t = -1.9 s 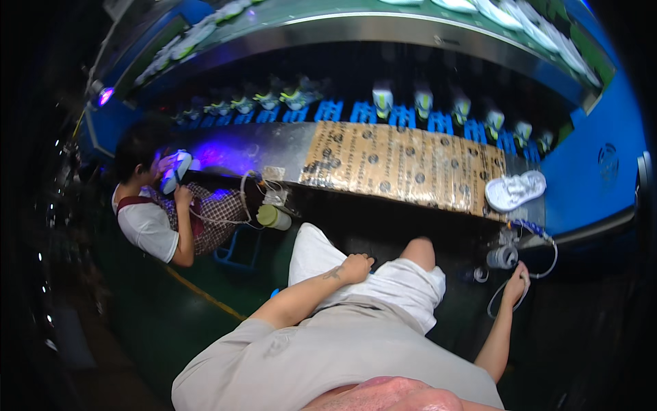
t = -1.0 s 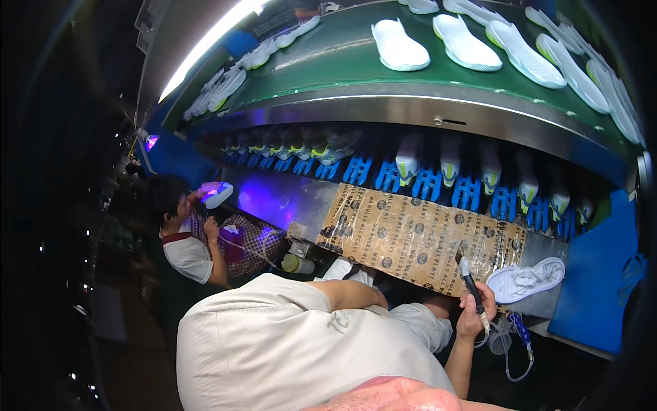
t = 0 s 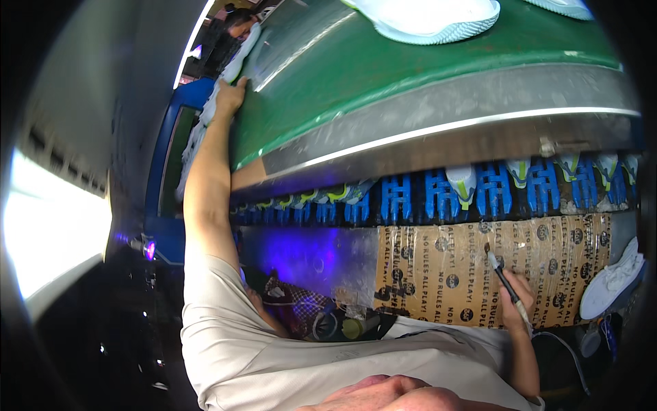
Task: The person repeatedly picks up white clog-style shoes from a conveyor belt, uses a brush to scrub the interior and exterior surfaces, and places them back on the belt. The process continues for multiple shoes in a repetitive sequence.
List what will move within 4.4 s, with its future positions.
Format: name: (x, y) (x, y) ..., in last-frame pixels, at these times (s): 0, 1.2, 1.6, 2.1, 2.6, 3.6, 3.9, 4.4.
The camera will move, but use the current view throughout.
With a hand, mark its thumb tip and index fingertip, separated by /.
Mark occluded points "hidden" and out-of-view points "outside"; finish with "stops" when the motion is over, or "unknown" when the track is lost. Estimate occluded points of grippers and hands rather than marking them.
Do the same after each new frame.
black-handled brush with hose: (505, 282) (527, 290) (503, 312) (427, 313) (403, 332) (424, 355) (431, 350) (460, 340)
white shoe sole: (236, 64) (327, 284) (420, 317) (421, 289) (398, 263) (457, 274) (443, 276) (423, 273)
left hand: (246, 81)/(218, 81) (299, 255)/(331, 234) (395, 282)/(438, 282) (388, 264)/(427, 254) (354, 251)/(396, 240) (461, 282)/(465, 265) (451, 290)/(451, 273) (425, 285)/(429, 272)
right hand: (503, 288)/(506, 272) (521, 297)/(528, 280) (498, 316)/(501, 298) (422, 316)/(419, 299) (402, 332)/(393, 319) (418, 353)/(402, 343) (431, 353)/(414, 343) (452, 346)/(436, 334)

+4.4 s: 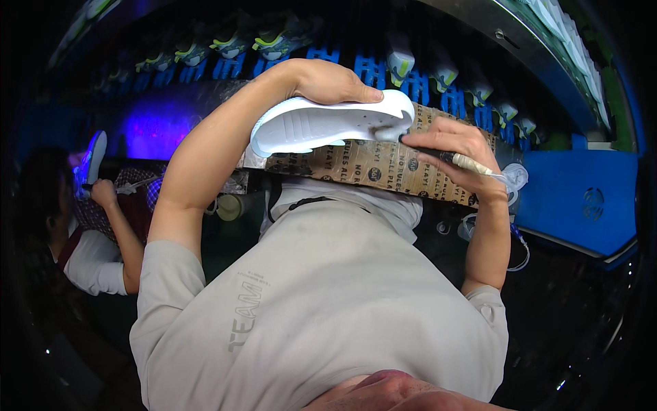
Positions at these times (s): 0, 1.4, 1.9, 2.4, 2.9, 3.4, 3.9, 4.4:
black-handled brush with hose: (431, 150) (413, 146) (408, 146) (416, 140) (389, 134) (380, 117) (368, 140) (370, 152)
white shoe sole: (331, 123) outside stops
white shoe sole with lime heel: hidden hidden hidden (225, 16) (319, 131) (336, 125) (329, 104) (330, 79)
right hand: (416, 164)/(405, 146) (408, 148)/(409, 139) (402, 149)/(404, 136) (414, 140)/(413, 132) (391, 131)/(382, 123) (387, 119)/(372, 109) (373, 139)/(361, 126) (374, 155)/(364, 141)

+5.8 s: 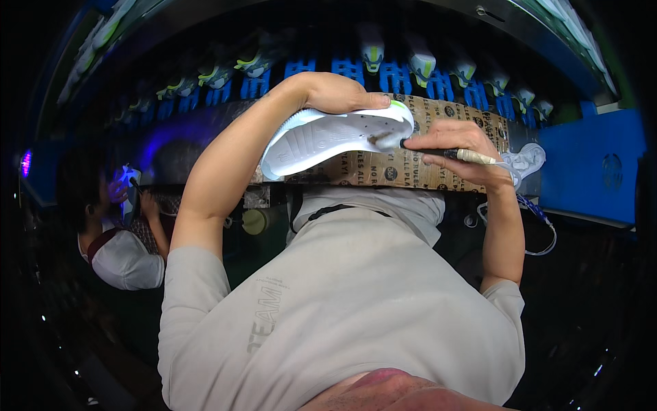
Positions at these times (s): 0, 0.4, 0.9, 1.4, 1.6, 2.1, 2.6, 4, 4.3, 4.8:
black-handled brush with hose: (431, 149) (487, 139) (439, 139) (418, 148) (416, 149) (417, 140) (414, 143) (356, 156) (363, 162) (382, 155)
white shoe sole with lime heel: (337, 137) (337, 127) outside stops
white shoe sole with lime heel: hidden hidden hidden outside outside outside (316, 165) (349, 104) (353, 130) (331, 138)
left hand: (396, 105)/(367, 112) (365, 74)/(364, 94) outside outside outside outside (287, 128)/(329, 124) (361, 52)/(373, 76) (407, 97)/(388, 104) (392, 113)/(365, 118)
right hand: (422, 166)/(409, 151) (490, 154)/(477, 125) (436, 143)/(436, 130) (414, 153)/(414, 140) (413, 153)/(413, 140) (414, 145)/(413, 135) (411, 142)/(408, 132) (346, 175)/(330, 160) (355, 180)/(337, 167) (380, 175)/(362, 160)

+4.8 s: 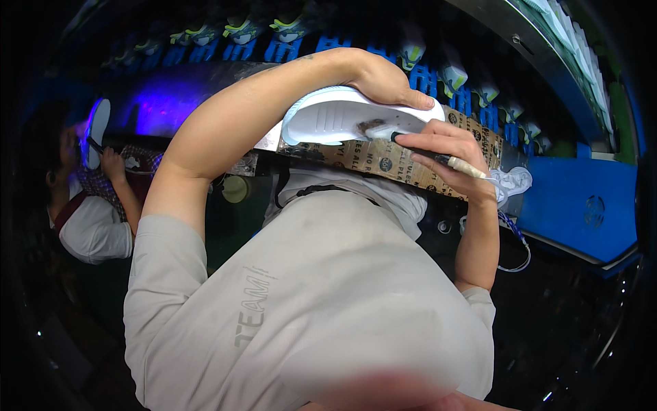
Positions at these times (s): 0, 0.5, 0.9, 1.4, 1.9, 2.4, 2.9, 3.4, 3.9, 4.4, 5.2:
black-handled brush with hose: (421, 147) (432, 152) (458, 132) (424, 142) (420, 142) (418, 144) (415, 139) (412, 134) (374, 108) (370, 119) (392, 129)
white shoe sole with lime heel: (359, 117) (339, 115) (320, 92) (321, 102) outside hidden hidden hidden hidden hidden hidden
white shoe sole with lime heel: hidden hidden hidden hidden hidden hidden hidden (314, 136) (332, 113) (329, 97) (342, 70)
left hand: (436, 111)/(398, 107) (412, 102)/(377, 102) (328, 53)/(357, 71) (302, 127)/(335, 124) outside unknown
right hand: (412, 166)/(402, 147) (425, 163)/(417, 145) (452, 137)/(450, 120) (422, 143)/(421, 133) (418, 144)/(418, 135) (414, 146)/(415, 137) (410, 142)/(411, 133) (417, 134)/(411, 126) (375, 102)/(362, 95) (371, 117)/(359, 109) (392, 137)/(377, 124)

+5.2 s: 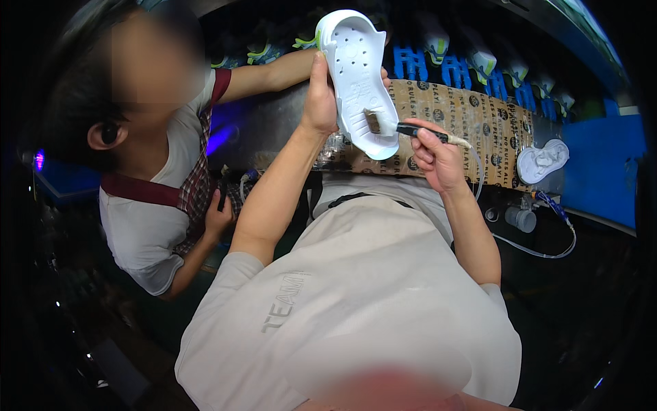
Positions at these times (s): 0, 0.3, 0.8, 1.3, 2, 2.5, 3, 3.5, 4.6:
black-handled brush with hose: (416, 130) (416, 137) (394, 125) (403, 120) (438, 127) (457, 129) (448, 133) (448, 134) (446, 128)
white shoe sole with lime heel: (357, 84) (385, 73) (396, 103) (373, 109) (352, 103) (306, 92) (336, 72) outside outside
white shoe sole with lime heel: hidden hidden hidden hidden hidden hidden (160, 14) (160, 14) outside
left hand: (316, 53)/(376, 55) (347, 25)/(404, 43) (429, 66)/(417, 82) (409, 78)/(397, 87) (382, 65)/(374, 79) (293, 62)/(320, 43) (301, 30)/(346, 19) outside outside
right hand: (417, 138)/(402, 127) (413, 151)/(402, 135) (391, 146)/(377, 130) (399, 137)/(385, 121) (435, 140)/(424, 118) (453, 128)/(454, 119) (445, 135)/(445, 126) stops

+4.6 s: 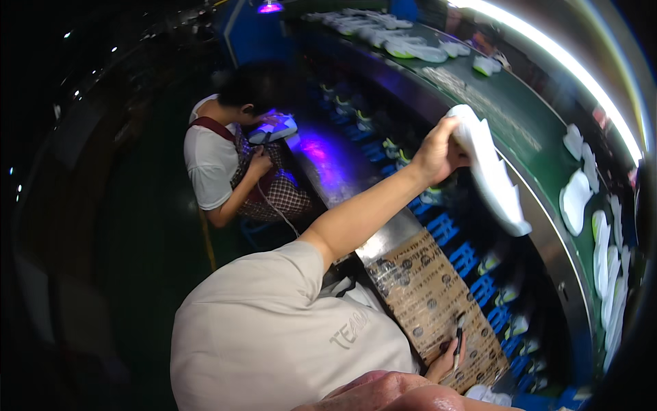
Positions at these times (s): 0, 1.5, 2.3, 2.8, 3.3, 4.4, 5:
black-handled brush with hose: (458, 342) (433, 315) (441, 326) (453, 335) (474, 320) (448, 325) (466, 323)
white shoe sole with lime heel: (490, 171) (452, 278) (428, 283) (417, 273) (384, 249) (553, 113) hidden
white shoe sole with lime heel: (416, 49) hidden hidden hidden hidden (407, 47) (417, 260)
left hand: (467, 124)/(478, 121) (481, 253)/(473, 274) (468, 300)/(450, 290) (456, 288)/(444, 279) (383, 232)/(405, 248) (404, 61)/(387, 40) (411, 214)/(428, 220)
right hand: (455, 345)/(461, 338) (423, 317)/(427, 302) (434, 326)/(436, 311) (444, 337)/(449, 323) (480, 323)/(476, 314) (446, 325)/(450, 318) (469, 328)/(470, 316)

